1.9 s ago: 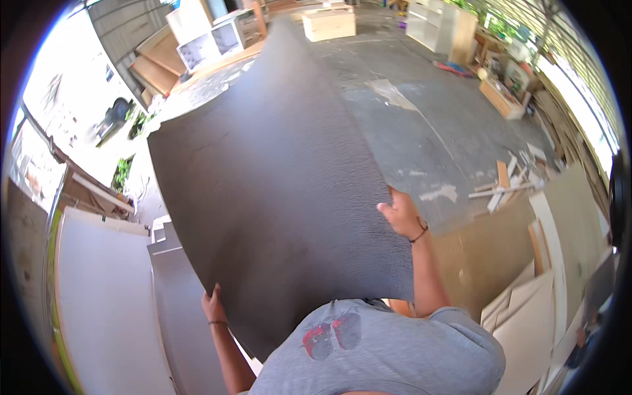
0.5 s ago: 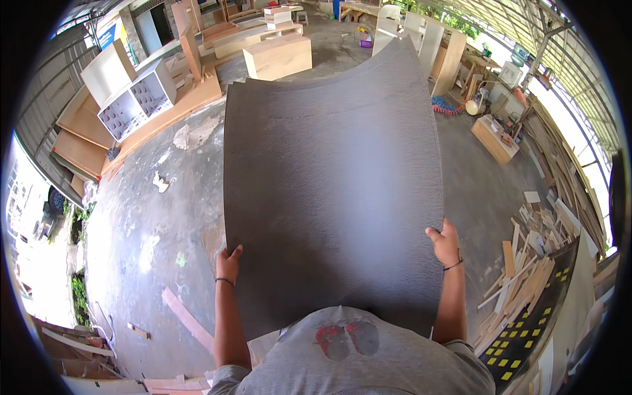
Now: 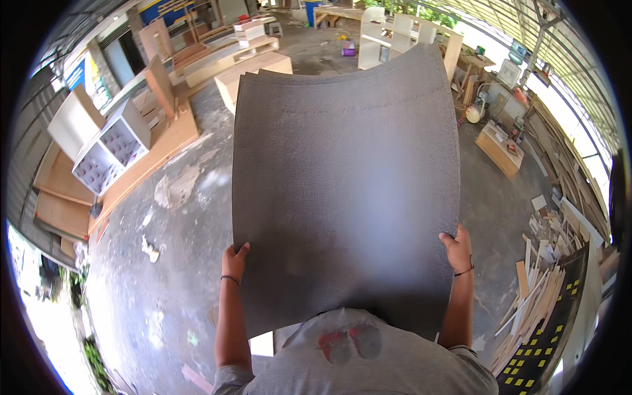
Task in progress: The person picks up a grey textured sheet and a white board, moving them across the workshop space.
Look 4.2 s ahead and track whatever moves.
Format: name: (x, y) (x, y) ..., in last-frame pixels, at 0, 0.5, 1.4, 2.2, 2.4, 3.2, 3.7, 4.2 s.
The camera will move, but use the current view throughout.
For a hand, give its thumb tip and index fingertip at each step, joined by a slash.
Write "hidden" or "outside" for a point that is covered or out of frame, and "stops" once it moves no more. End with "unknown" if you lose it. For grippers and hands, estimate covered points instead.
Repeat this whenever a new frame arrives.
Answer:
stack of grey textured sheets: (346, 193) (333, 94) (331, 40) (320, 26) (317, 22) (304, 17) (303, 15) (285, 12)
left hand: (249, 243)/(247, 246) (262, 140)/(262, 145) (292, 57)/(290, 62) (288, 40)/(286, 42) (287, 37)/(286, 39) (286, 25)/(285, 28) (287, 18)/(286, 20) (273, 20)/(273, 22)
right hand: (443, 234)/(444, 219) (399, 116)/(401, 108) (369, 47)/(372, 44) (343, 27)/(346, 27) (337, 22)/(339, 21) (329, 16)/(330, 15) (326, 12)/(328, 10) (304, 9)/(305, 7)

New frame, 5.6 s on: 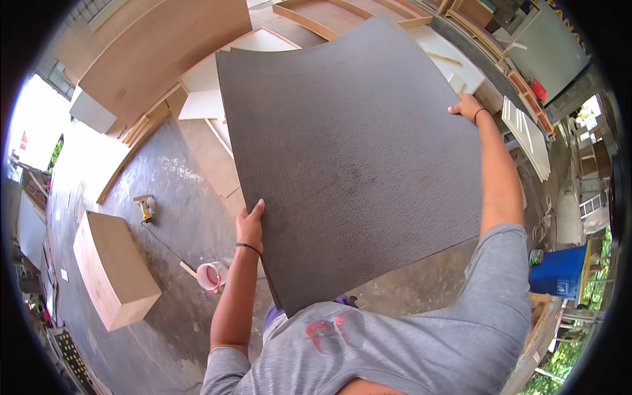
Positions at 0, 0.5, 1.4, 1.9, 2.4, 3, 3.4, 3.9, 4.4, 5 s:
stack of grey textured sheets: (351, 158) (347, 158) (369, 145) (368, 148) (372, 138) (348, 137) (341, 140) (363, 155) (375, 155) (385, 157)
left hand: (262, 201)/(265, 200) (263, 191)/(268, 191) (317, 209)/(319, 209) (307, 196)/(299, 194) (296, 196)/(299, 205) (247, 85)/(234, 90) (244, 93)/(231, 96) (239, 93)/(229, 90) (218, 87)/(209, 91) (199, 97)/(194, 90)
right hand: (452, 109)/(455, 100) (447, 143)/(460, 128) (393, 275)/(399, 264) (404, 284)/(414, 269) (431, 281)/(433, 269) (441, 284)/(437, 279) (441, 281)/(434, 277) (438, 265)/(435, 265) (438, 282)/(423, 277) (440, 295)/(434, 283)

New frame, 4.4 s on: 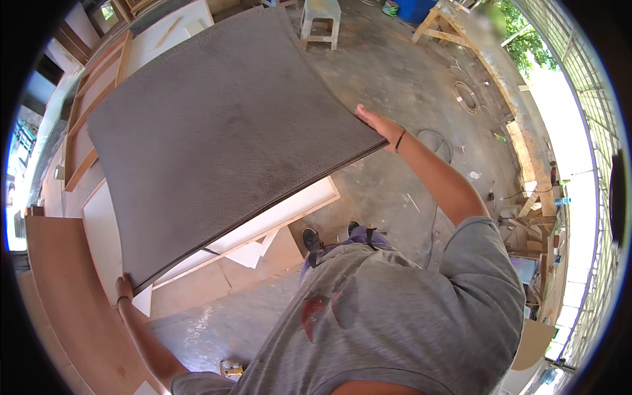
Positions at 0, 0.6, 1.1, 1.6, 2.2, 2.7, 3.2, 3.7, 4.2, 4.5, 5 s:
left hand: (124, 268)/(126, 278) (127, 290)/(121, 293) (381, 327)/(381, 329) (392, 328)/(389, 327) (429, 372)/(425, 370) (437, 367)/(436, 363) (427, 383)/(427, 379) outside outside outside outside
right hand: (360, 107)/(352, 119) (375, 108)/(363, 110) (383, 190)/(379, 198) (330, 259)/(325, 259) (349, 318)/(346, 316) (367, 385)/(364, 386) outside outside outside unknown

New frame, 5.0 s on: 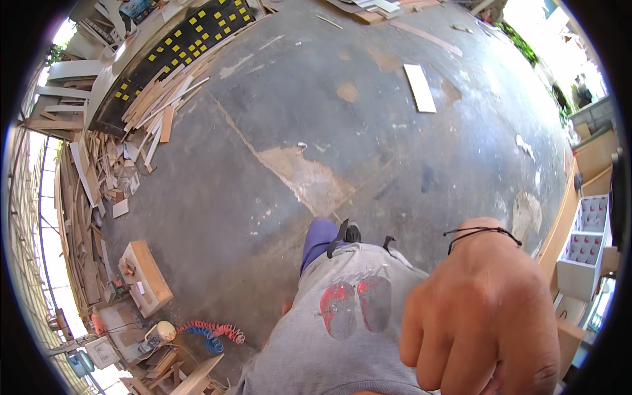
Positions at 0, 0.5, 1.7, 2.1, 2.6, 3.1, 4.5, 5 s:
left hand: (288, 293)/(285, 293) (253, 147)/(253, 151) outside (272, 14)/(273, 18) outside/(274, 3) outside outside outside
right hand: outside outside (356, 12)/(356, 13) outside outside outside outside outside

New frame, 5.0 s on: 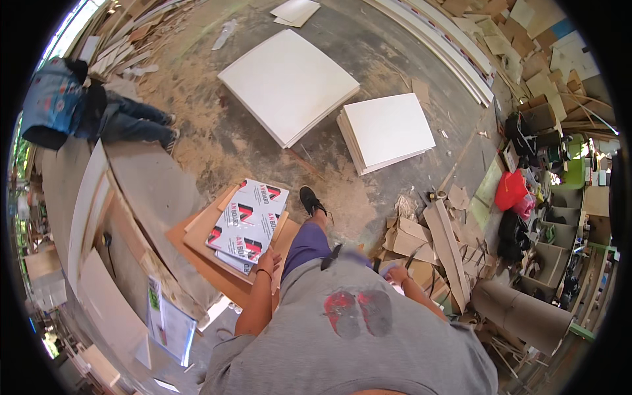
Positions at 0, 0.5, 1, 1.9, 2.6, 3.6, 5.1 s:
large white boards: (287, 84) (287, 84) (287, 84) (291, 84) (289, 79) (276, 60) (341, 149)
left hand: (269, 247)/(274, 250) (253, 172)/(258, 186) (265, 141)/(264, 155) (268, 145)/(270, 157) (263, 144)/(264, 157) (238, 157)/(238, 177) (368, 212)/(375, 220)
right hand: (388, 275)/(388, 275) (380, 134)/(378, 136) (364, 89)/(363, 87) (346, 88)/(357, 91) (346, 84)/(359, 88) (372, 75)/(389, 88) (297, 62)/(294, 52)

